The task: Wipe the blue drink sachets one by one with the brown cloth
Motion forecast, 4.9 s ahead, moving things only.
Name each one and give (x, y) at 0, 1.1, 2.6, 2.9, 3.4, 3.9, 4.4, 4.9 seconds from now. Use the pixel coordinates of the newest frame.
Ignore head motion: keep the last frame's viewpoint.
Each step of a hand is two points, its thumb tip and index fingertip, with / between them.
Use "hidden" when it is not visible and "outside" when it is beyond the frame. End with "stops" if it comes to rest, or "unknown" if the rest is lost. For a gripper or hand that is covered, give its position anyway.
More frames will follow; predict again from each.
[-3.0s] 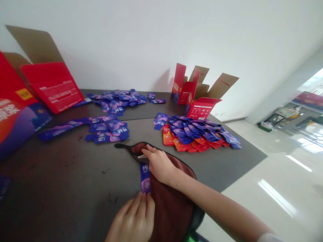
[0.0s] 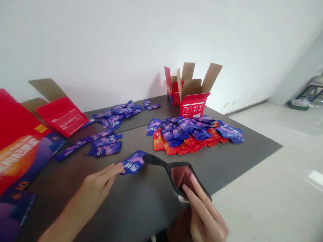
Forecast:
brown cloth with black trim: (186, 192) (187, 189) (163, 204) (163, 198) (155, 207) (153, 190) (155, 211) (153, 197)
blue drink sachet: (133, 163) (140, 169) (138, 178) (134, 188) (138, 176) (135, 183) (137, 175) (129, 183)
left hand: (118, 174)/(125, 169) (140, 187)/(143, 174) (120, 221)/(135, 204) (117, 221)/(136, 200) (115, 224)/(135, 209) (122, 218)/(137, 204) (120, 219)/(136, 208) (117, 213)/(134, 202)
right hand: (198, 206)/(186, 188) (196, 185)/(186, 169) (140, 198)/(126, 192) (136, 172)/(128, 172) (136, 205)/(122, 193) (137, 159)/(129, 159) (133, 204)/(125, 195) (133, 165)/(125, 166)

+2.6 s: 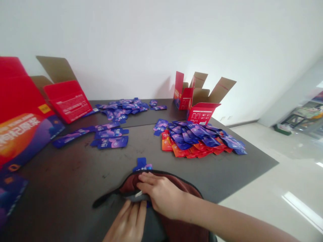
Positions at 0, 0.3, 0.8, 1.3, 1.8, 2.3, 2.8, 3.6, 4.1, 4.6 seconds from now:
brown cloth with black trim: (174, 205) (172, 199) (168, 207) (161, 190) (166, 211) (161, 198) (168, 212) (168, 213) (164, 194) (225, 204)
blue drink sachet: (144, 176) (139, 185) (143, 174) (138, 179) (143, 173) (134, 179) (145, 180) (143, 177) (157, 150) (175, 115)
left hand: (128, 219)/(142, 203) (127, 219)/(145, 199) (125, 222)/(142, 207) (130, 216)/(144, 203) (130, 217)/(143, 207) (130, 209)/(144, 200) (129, 223)/(146, 208) (131, 220)/(146, 205) unknown
right hand: (149, 196)/(135, 188) (144, 169)/(135, 169) (147, 203)/(133, 189) (145, 156)/(136, 155) (143, 202)/(134, 191) (141, 161)/(132, 162) (146, 196)/(135, 189) (148, 197)/(137, 189) (150, 157)/(139, 151) (239, 212)/(234, 195)

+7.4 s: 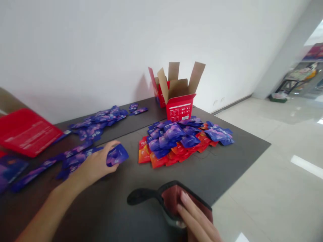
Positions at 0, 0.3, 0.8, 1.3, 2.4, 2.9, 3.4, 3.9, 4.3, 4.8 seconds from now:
brown cloth with black trim: (182, 205) (180, 214) (183, 223) (152, 235) outside (148, 236) outside (144, 227) outside (139, 239)
blue drink sachet: (115, 156) (102, 209) (93, 210) (122, 215) (120, 217) (113, 223) (117, 207) (115, 214) (120, 214) (114, 213)
left hand: (117, 164)/(120, 145) (95, 220)/(113, 197) (117, 207)/(116, 204) outside/(118, 239) outside/(117, 239) outside outside outside/(118, 241) outside/(117, 238) outside/(116, 238)
right hand: (190, 223)/(180, 208) (193, 223)/(180, 209) (197, 210)/(187, 198) (156, 212)/(133, 204) (115, 215)/(97, 211) (115, 200)/(111, 202) (112, 237)/(106, 237) (115, 183)/(110, 186) (115, 201)/(107, 203) (107, 234)/(100, 233)

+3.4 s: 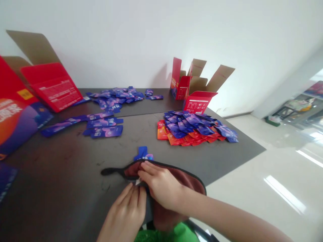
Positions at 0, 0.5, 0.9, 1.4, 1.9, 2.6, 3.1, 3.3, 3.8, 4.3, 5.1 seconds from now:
brown cloth with black trim: (169, 192) (163, 183) (170, 193) (166, 186) (167, 190) (168, 185) (171, 189) (172, 187) (169, 185) (170, 179) (170, 184)
blue drink sachet: (143, 165) (140, 169) (145, 170) (140, 168) (142, 169) (142, 174) (143, 169) (143, 172) (144, 169) (142, 171) (142, 172)
left hand: (131, 203)/(143, 187) (134, 201)/(144, 187) (134, 200)/(144, 184) (134, 202)/(144, 184) (134, 199)/(144, 185) (134, 203)/(145, 184) (136, 198)/(146, 183) stops
right hand: (146, 180)/(140, 180) (140, 148)/(135, 150) (159, 152)/(151, 153) (139, 179)/(132, 178) (139, 153)/(132, 155) (136, 159)/(132, 164) (144, 178)/(137, 181) (140, 169)/(134, 173) (140, 152)/(135, 153) (136, 155)/(133, 160) (137, 163)/(133, 168)

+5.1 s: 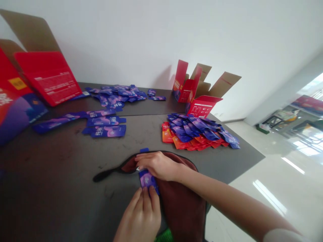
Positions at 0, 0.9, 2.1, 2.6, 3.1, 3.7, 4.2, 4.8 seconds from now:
brown cloth with black trim: (179, 192) (248, 191) (231, 195) (209, 188) (206, 185) (223, 188) (174, 199) (153, 185)
blue drink sachet: (148, 177) (212, 99) hidden hidden hidden hidden hidden hidden
blue drink sachet: (108, 132) (108, 132) (108, 132) (111, 130) (110, 142) (108, 154) (116, 161) (121, 173)
left hand: (144, 208)/(152, 189) (211, 106)/(199, 107) (108, 152)/(107, 146) (112, 132)/(110, 124) (108, 148)/(110, 140) (110, 167)/(112, 157) (109, 191)/(120, 175) (119, 208)/(131, 192)
right hand: (142, 167)/(138, 172) (253, 192)/(255, 182) (239, 205)/(234, 193) (214, 203)/(205, 189) (211, 194)/(208, 183) (225, 176)/(227, 166) (135, 174)/(127, 174) (122, 147)/(117, 149)

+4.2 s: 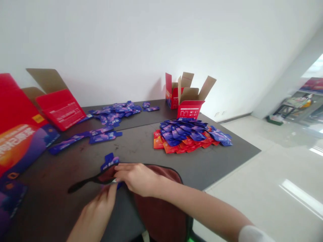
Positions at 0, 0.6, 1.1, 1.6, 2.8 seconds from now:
brown cloth with black trim: (159, 198) (143, 188) (154, 201) (149, 191) (160, 194)
blue drink sachet: (112, 170) (107, 178) (114, 188) (115, 183) (127, 178)
left hand: (104, 196)/(116, 182) (111, 208)/(122, 195) (104, 218)/(115, 203) (103, 217)/(121, 202) (118, 210)/(133, 198)
right hand: (124, 178)/(117, 180) (115, 158)/(112, 160) (119, 195)/(117, 196) (118, 163)/(111, 164) (125, 185)/(123, 184)

